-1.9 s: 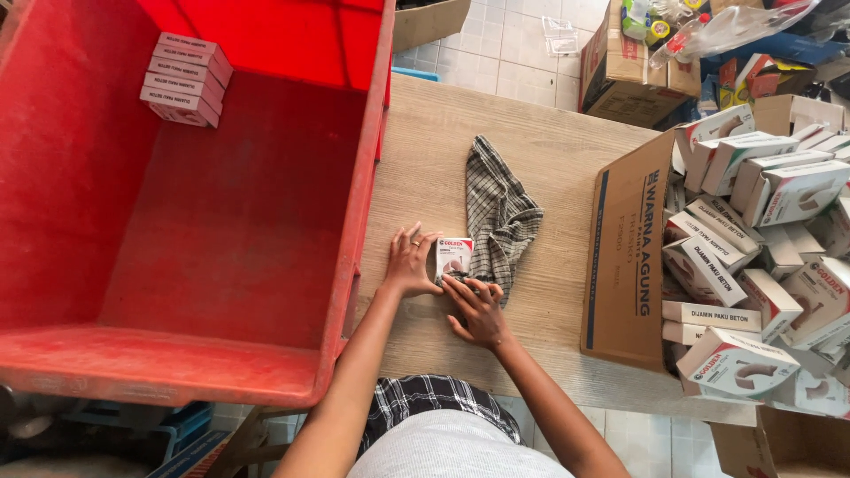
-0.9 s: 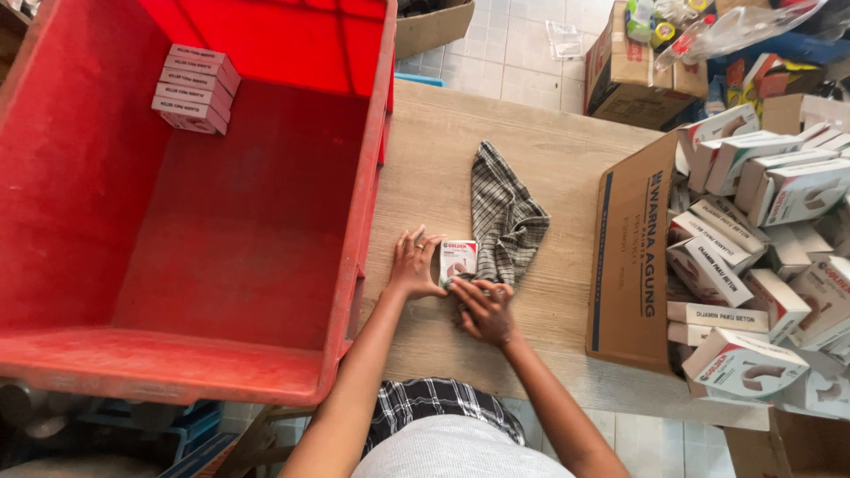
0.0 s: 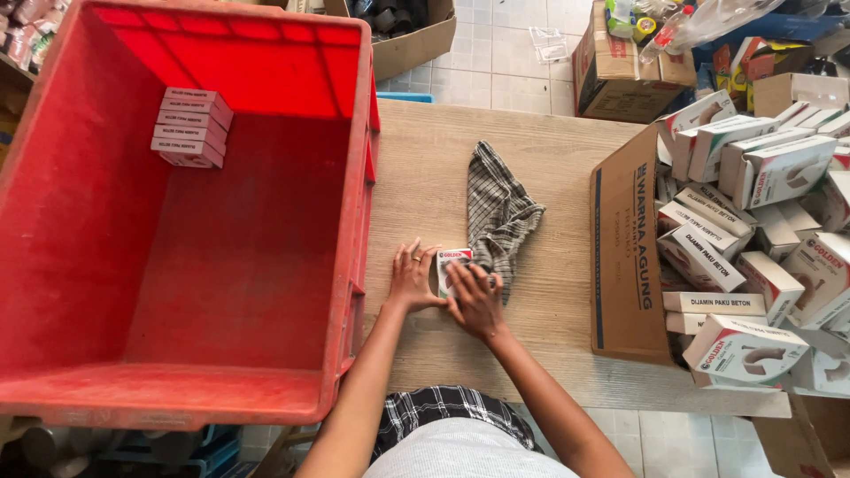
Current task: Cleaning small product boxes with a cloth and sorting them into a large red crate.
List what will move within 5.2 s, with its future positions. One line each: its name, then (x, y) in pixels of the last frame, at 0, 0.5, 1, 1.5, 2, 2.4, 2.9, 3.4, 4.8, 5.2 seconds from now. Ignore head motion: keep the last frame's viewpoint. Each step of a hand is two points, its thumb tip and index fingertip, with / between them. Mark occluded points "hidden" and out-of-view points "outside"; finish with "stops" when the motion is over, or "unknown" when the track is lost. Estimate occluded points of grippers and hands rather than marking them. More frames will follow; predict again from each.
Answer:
small white product box: (453, 271) (453, 273) (454, 272) (455, 273) (453, 271) (455, 273) (467, 271) (471, 265) (459, 261) (460, 265)
left hand: (445, 305)/(440, 250) (447, 306)/(440, 251) (446, 306)/(440, 251) (447, 306)/(440, 251) (444, 305)/(440, 250) (446, 307)/(440, 252) (470, 307)/(465, 248) (476, 296)/(469, 236) (462, 301)/(461, 244) (462, 305)/(461, 242)
right hand: (449, 296)/(447, 267) (457, 280)/(463, 251) (459, 298)/(462, 266) (469, 314)/(465, 282) (441, 305)/(439, 273) (451, 332)/(448, 296) (477, 317)/(481, 285) (473, 320)/(477, 287) (459, 285)/(459, 256) (462, 302)/(454, 277)

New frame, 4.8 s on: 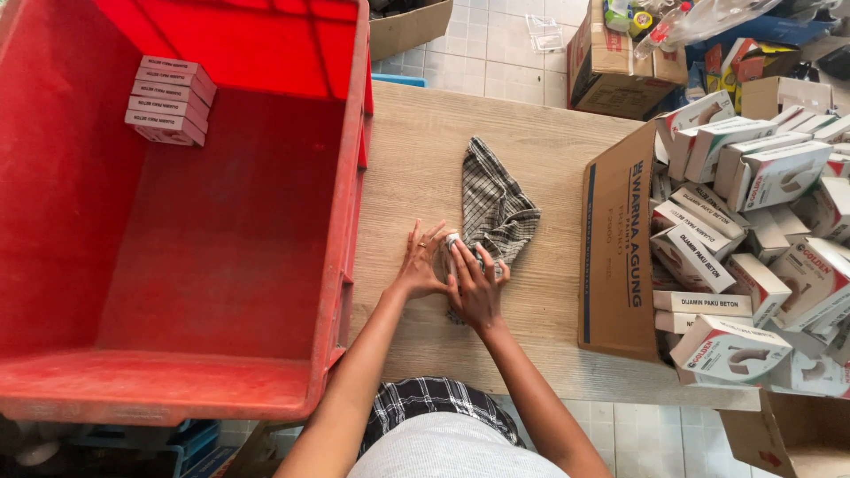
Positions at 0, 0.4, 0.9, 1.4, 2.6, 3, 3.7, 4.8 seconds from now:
black and white plaid cloth: (497, 215) (496, 216) (495, 217) (495, 214) (496, 213) (495, 215) (500, 211) (504, 242)
left hand: (453, 293)/(454, 234) (453, 296)/(454, 233) (453, 296)/(453, 233) (448, 284)/(449, 232) (447, 297)/(447, 234) (443, 295)/(446, 232) (443, 295)/(451, 234) (458, 241)/(419, 213)
right hand: (451, 276)/(452, 247) (454, 294)/(447, 269) (457, 293)/(447, 269) (444, 270)/(443, 242) (446, 302)/(448, 269) (460, 253)/(456, 230) (459, 238)/(455, 244) (461, 275)/(468, 262)

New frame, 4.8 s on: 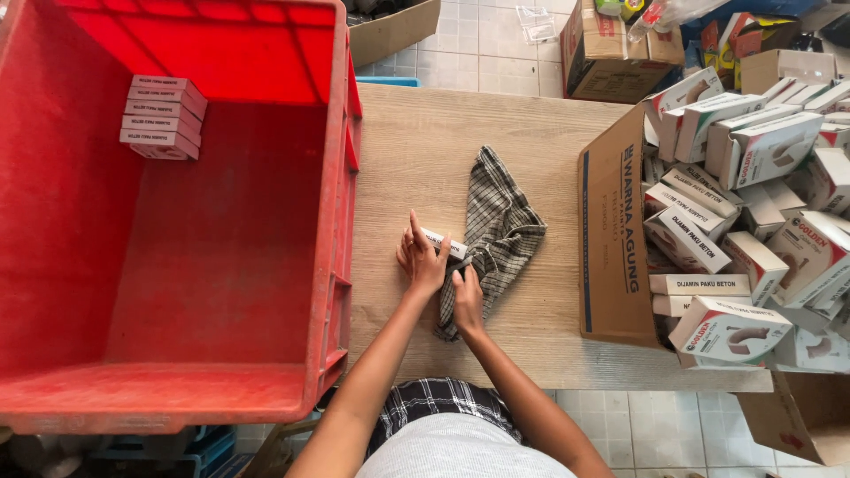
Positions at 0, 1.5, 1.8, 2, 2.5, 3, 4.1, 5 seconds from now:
black and white plaid cloth: (499, 236) (496, 224) (493, 228) (497, 220) (513, 224) (412, 159) stops
small white product box: (444, 247) (437, 257) (427, 258) (424, 260) (427, 270) (436, 270) (182, 140) (121, 162)
left hand: (451, 238)/(411, 212) (448, 284)/(434, 228) (443, 288)/(419, 231) (436, 291)/(414, 234) (420, 247)/(415, 242) (438, 238)/(412, 249) (141, 159)/(106, 132) (9, 139)/(74, 154)
right hand: (456, 272)/(463, 258) (457, 277)/(446, 261) (444, 294)/(442, 263) (435, 286)/(437, 253) (457, 301)/(472, 271) (451, 279)/(447, 284) (261, 192)/(250, 131) (138, 159)/(164, 158)

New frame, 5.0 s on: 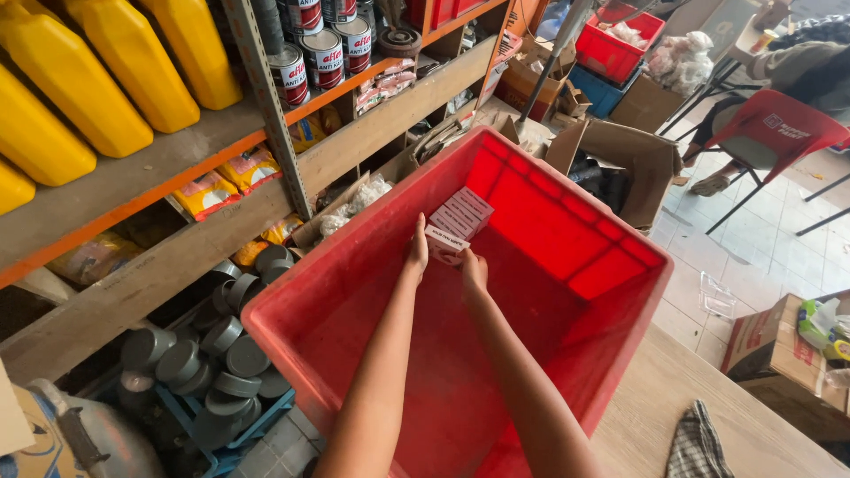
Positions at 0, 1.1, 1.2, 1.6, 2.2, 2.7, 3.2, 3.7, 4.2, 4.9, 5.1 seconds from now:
left hand: (427, 208)/(425, 223) (423, 210)/(424, 218) (422, 206)/(426, 214) (420, 221)/(423, 228) (432, 218)/(433, 218) (436, 212)/(436, 216) (437, 216)/(432, 219) (437, 221)/(429, 219) (429, 226)/(431, 226) (443, 221)/(443, 226) (493, 218)/(498, 216)
right hand: (454, 248)/(459, 253) (458, 232)/(457, 240) (446, 244)/(466, 234) (428, 253)/(439, 229) (441, 259)/(451, 227) (442, 254)/(451, 256) (448, 244)/(451, 254) (443, 249)/(450, 246) (444, 248)/(453, 251) (447, 280)/(464, 275) (461, 264)/(479, 266)

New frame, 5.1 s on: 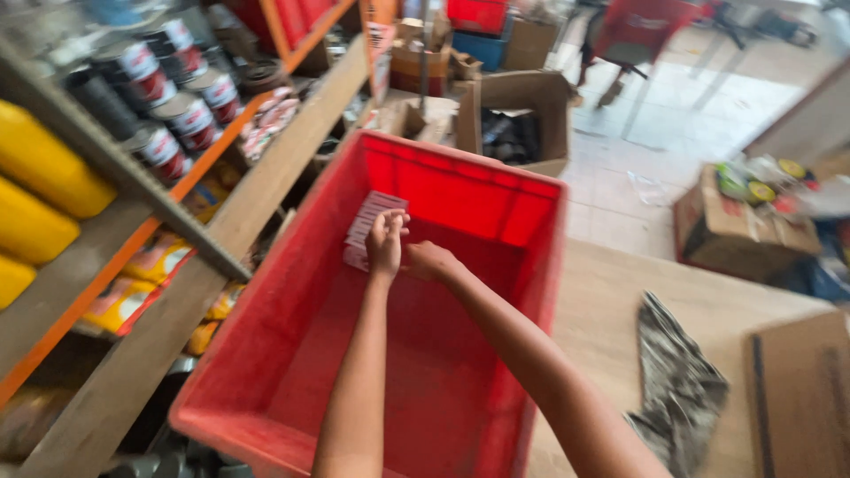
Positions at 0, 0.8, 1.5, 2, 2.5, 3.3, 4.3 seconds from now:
small white product box: hidden outside outside outside outside (645, 361) (613, 383)
left hand: (399, 217)/(403, 212) outside outside outside outside (601, 327)/(613, 323) (604, 422)/(581, 353)
right hand: (390, 272)/(409, 265) outside outside outside outside (607, 432)/(650, 403) outside/(605, 474)

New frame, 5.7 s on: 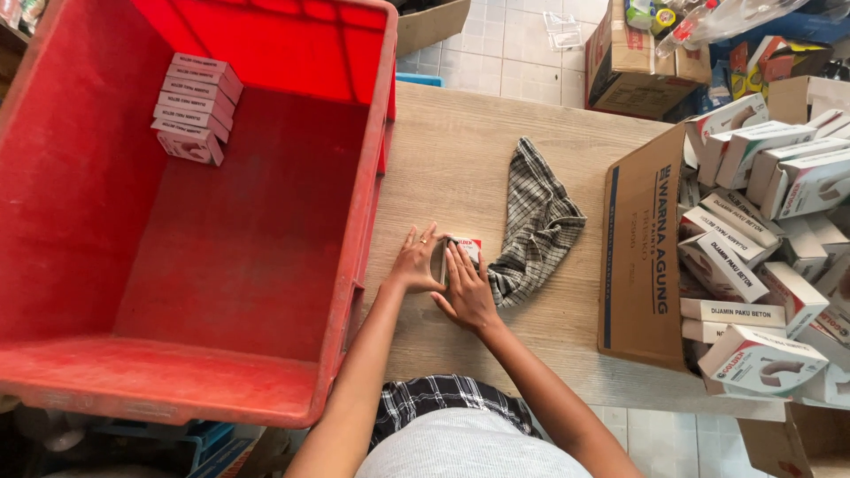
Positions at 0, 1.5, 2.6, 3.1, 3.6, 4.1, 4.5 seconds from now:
right hand: (429, 293)/(445, 250) (426, 307)/(450, 261) (445, 288)/(459, 247) (453, 316)/(454, 277) (456, 305)/(463, 263) (440, 304)/(455, 258) (463, 300)/(472, 260)

